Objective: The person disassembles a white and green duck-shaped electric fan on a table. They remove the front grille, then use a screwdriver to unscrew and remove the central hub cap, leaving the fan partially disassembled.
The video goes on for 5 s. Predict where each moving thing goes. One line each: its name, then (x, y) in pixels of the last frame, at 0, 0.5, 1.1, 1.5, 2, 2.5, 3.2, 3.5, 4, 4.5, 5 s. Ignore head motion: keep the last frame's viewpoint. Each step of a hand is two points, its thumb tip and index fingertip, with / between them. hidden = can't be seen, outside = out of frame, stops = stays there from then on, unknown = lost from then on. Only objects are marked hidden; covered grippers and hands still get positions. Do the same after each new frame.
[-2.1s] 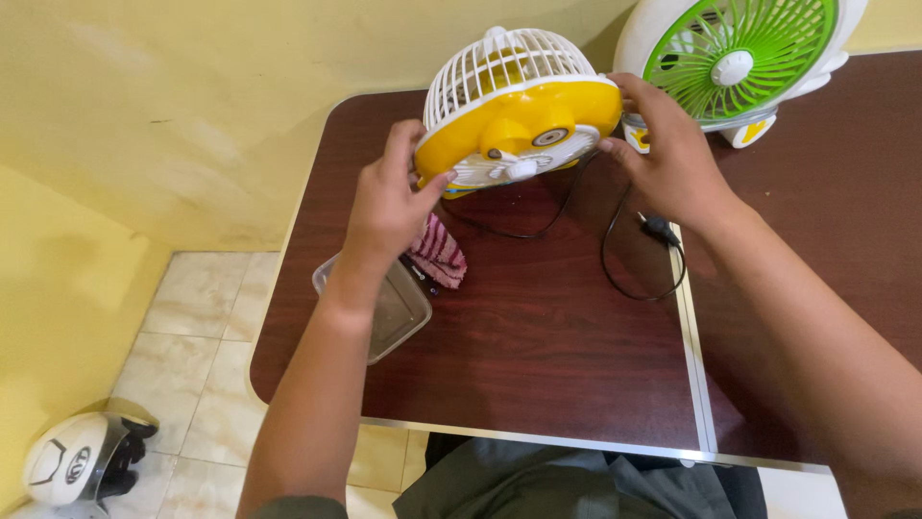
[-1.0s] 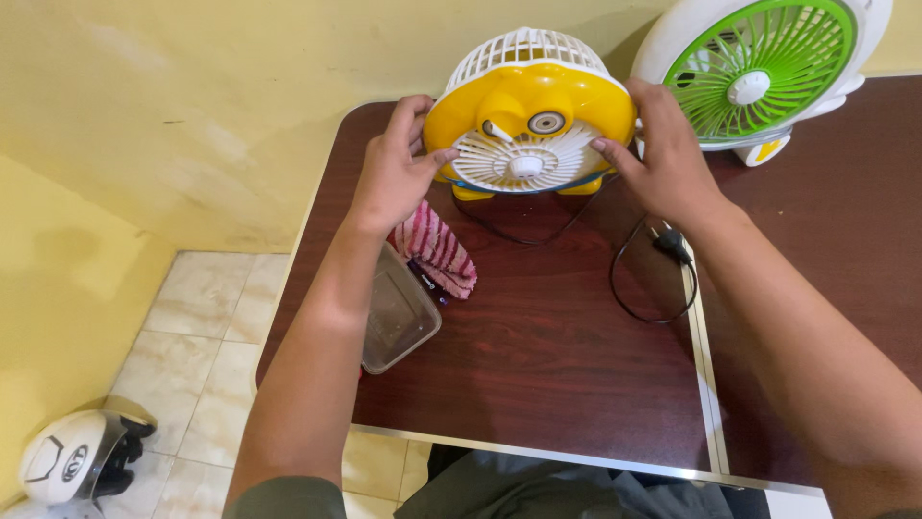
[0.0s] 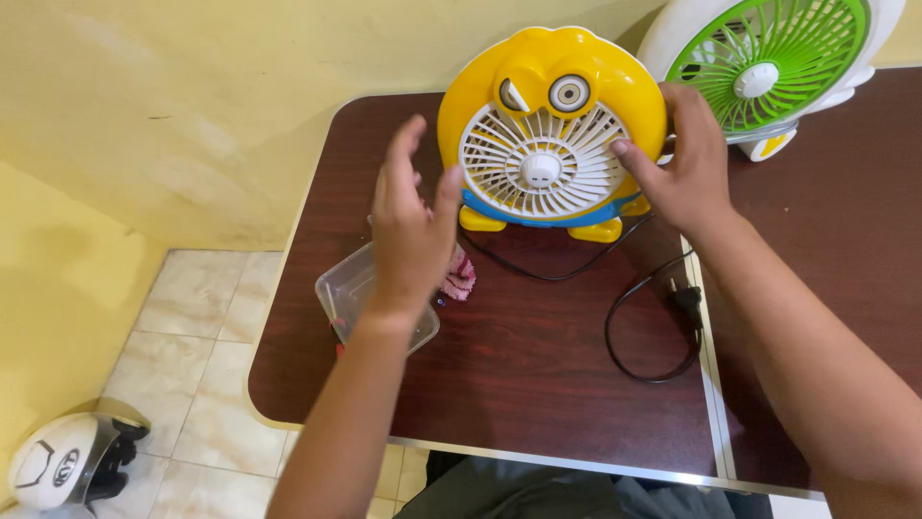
yellow minion fan: (547, 138) (583, 135) (738, 163) (739, 180) (737, 145) (757, 112) (885, 104) outside outside outside (919, 133)
black power cord: (611, 317) (611, 317) (611, 317) (605, 329) (640, 302) (732, 317) (733, 334) (643, 334) (589, 319) (617, 301) (753, 285)
left hand: (459, 167)/(415, 121) (534, 292)/(522, 266) (540, 248)/(512, 223) (527, 232)/(516, 239) (636, 306)/(645, 301) (727, 330)/(724, 332) (712, 306)/(713, 306) (670, 274)/(664, 274) (608, 201)/(598, 213) (636, 150)/(628, 177) (762, 322)/(767, 347)
right hand: (616, 144)/(649, 98) (672, 137)/(704, 118) (855, 182)/(856, 144) (859, 207)/(893, 177) (875, 173)/(899, 148) outside outside outside outside outside outside

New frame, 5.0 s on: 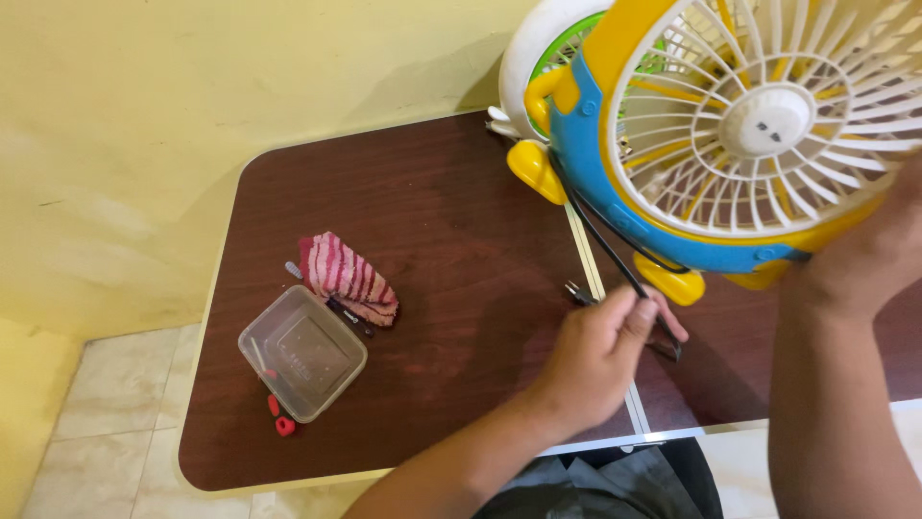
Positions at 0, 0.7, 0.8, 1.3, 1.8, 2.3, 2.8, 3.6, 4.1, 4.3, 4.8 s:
yellow minion fan: (749, 123) (748, 123) (766, 127) (783, 139) (748, 147) (638, 150) (528, 156) (486, 153) (458, 136) (441, 124) (423, 108)
black power cord: (622, 267) (629, 266) (638, 263) (639, 261) (600, 257) (545, 267) (501, 260) (473, 246) (456, 226) (446, 215) (431, 200)
left hand: (651, 298)/(665, 320) (688, 313)/(685, 315) (656, 303)/(652, 296) (550, 209)/(552, 197) (521, 191)/(521, 192) (474, 205)/(454, 165) (442, 231)/(429, 203) (415, 224)/(404, 204) (401, 212)/(388, 192) (386, 200)/(379, 184) (368, 182)/(367, 168)
right hand: (917, 173)/(875, 122) (914, 175)/(867, 129) outside/(870, 128) outside/(883, 122) (913, 174)/(866, 116) (749, 149)/(772, 133) (606, 145)/(622, 119) (560, 197)/(573, 139) (528, 177)/(543, 122) (512, 165)/(522, 115) (491, 149)/(507, 97)

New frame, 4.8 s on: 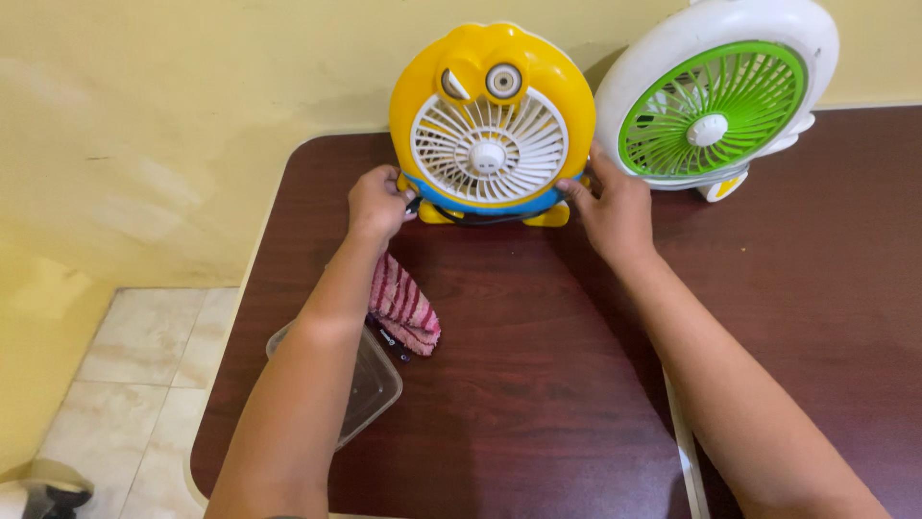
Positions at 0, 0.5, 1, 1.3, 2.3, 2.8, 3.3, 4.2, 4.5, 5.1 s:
yellow minion fan: (490, 127) (487, 114) (483, 111) (480, 104) (459, 105) stops
white and green duck fan: (712, 112) (712, 112) (712, 112) (712, 112) (712, 112) (712, 112) (719, 94) (732, 91) (710, 109) (720, 120)
black power cord: (475, 221) (474, 203) (468, 196) (468, 191) (447, 191) stops
left hand: (412, 191)/(412, 176) (407, 171)/(408, 156) (404, 168)/(402, 150) (409, 164)/(401, 148) (602, 220)/(586, 196) (642, 195)/(597, 168) (637, 188)/(602, 165) (644, 181)/(610, 171) (642, 185)/(610, 168) (640, 194)/(613, 172)
right hand: (558, 183)/(587, 131) (551, 169)/(576, 145) (548, 163)/(572, 171) (556, 177)/(573, 182) (724, 223)/(729, 218) (731, 212)/(756, 183) (711, 194)/(813, 135) (733, 193)/(820, 132) (755, 177)/(835, 143) (760, 179)/(814, 142)

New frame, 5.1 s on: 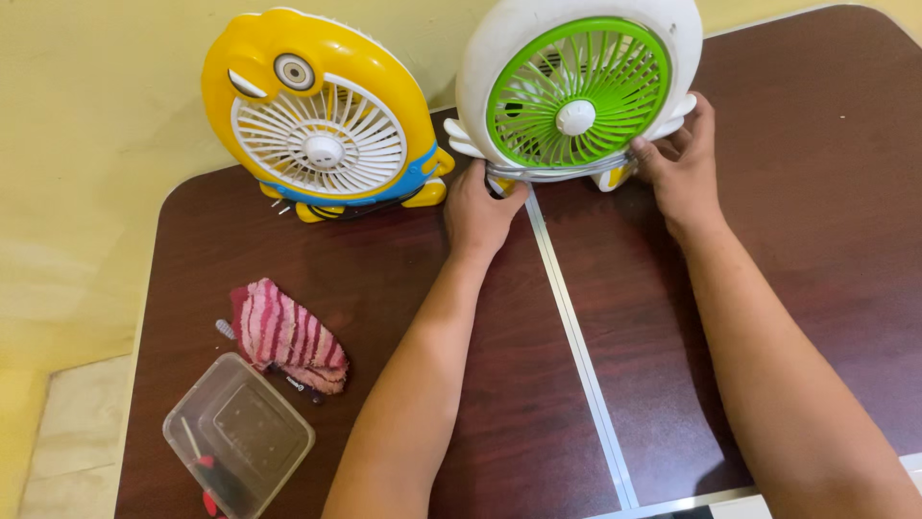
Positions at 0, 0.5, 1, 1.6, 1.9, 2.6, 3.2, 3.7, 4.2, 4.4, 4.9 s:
white and green duck fan: (576, 98) (592, 105) (616, 164) (609, 284) (625, 304) (665, 242) (727, 253) (731, 263) (696, 243) (686, 231) (728, 235)
gray power cord: (562, 172) (575, 184) (594, 254) (582, 381) (586, 411) (672, 477) (603, 329) (568, 350) (588, 412) outside (503, 337)
left hand: (527, 183)/(497, 166) (540, 195)/(515, 176) (550, 264)/(527, 244) (527, 382)/(501, 353) (515, 409)/(488, 359) (568, 507)/(552, 497) (479, 359)/(464, 368) (480, 329)/(469, 297) (532, 423)/(530, 397) (584, 511)/(589, 497) (515, 384)/(516, 382)
right hand: (636, 146)/(677, 99) (660, 159)/(707, 115) (686, 228)/(742, 178) (694, 322)/(739, 286) (721, 336)/(756, 315) (775, 307)/(815, 288) (846, 323)/(871, 289) (840, 336)/(848, 296) (807, 308)/(829, 282) (797, 298)/(813, 282) (847, 309)/(853, 277)

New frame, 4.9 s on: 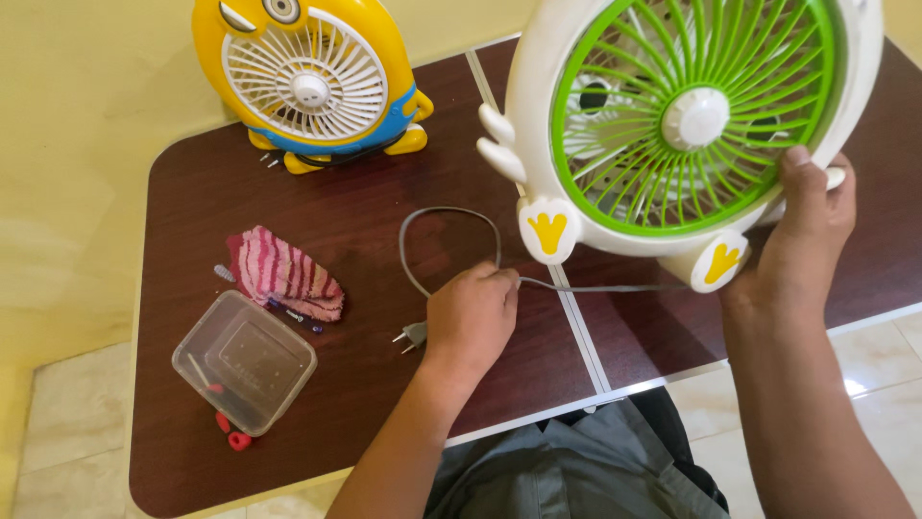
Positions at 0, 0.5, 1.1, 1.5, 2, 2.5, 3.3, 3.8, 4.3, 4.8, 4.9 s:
white and green duck fan: (694, 112) (694, 135) (587, 229) (532, 240) (529, 249) (517, 260) (517, 241) (513, 241) (516, 242) (522, 246) (523, 247)
gray power cord: (497, 245) (439, 244) (362, 199) stops
left hand: (511, 284)/(512, 285) (421, 237)/(415, 217) (456, 285)/(422, 220) (425, 283)/(404, 245) (418, 283)/(403, 250) (417, 258)/(390, 223) (502, 234)/(490, 196) (488, 221)/(488, 197) (490, 223)/(489, 199) (497, 231)/(504, 208) (498, 239)/(508, 219)
right hand: (797, 154)/(803, 132) (791, 174)/(795, 153) (689, 236)/(693, 217) (646, 240)/(642, 233) (649, 254)/(644, 249) (576, 249)/(577, 211) (531, 262)/(509, 215) (524, 264)/(511, 211) (527, 275)/(514, 207) (534, 273)/(525, 180) (540, 269)/(529, 184)

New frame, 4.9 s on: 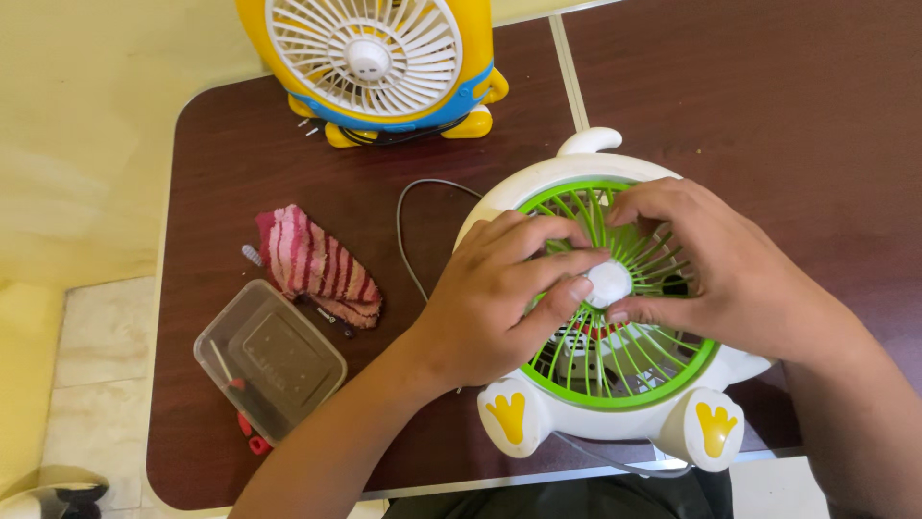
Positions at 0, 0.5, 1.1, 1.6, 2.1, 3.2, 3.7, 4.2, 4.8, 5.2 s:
left hand: (584, 290)/(597, 263) (595, 293)/(601, 261) (569, 264)/(577, 273) (589, 277)/(600, 261) (580, 271)/(581, 263) (589, 276)/(594, 257) (586, 267)/(590, 253) (588, 271)/(593, 240) (586, 261)/(578, 246) (591, 270)/(584, 242)
right hand: (620, 317)/(622, 214) (620, 318)/(617, 199) (645, 313)/(620, 223) (629, 308)/(615, 213) (640, 304)/(618, 217) (644, 303)/(615, 214) (631, 307)/(611, 207) (634, 311)/(607, 210) (661, 291)/(612, 222) (668, 287)/(613, 225)

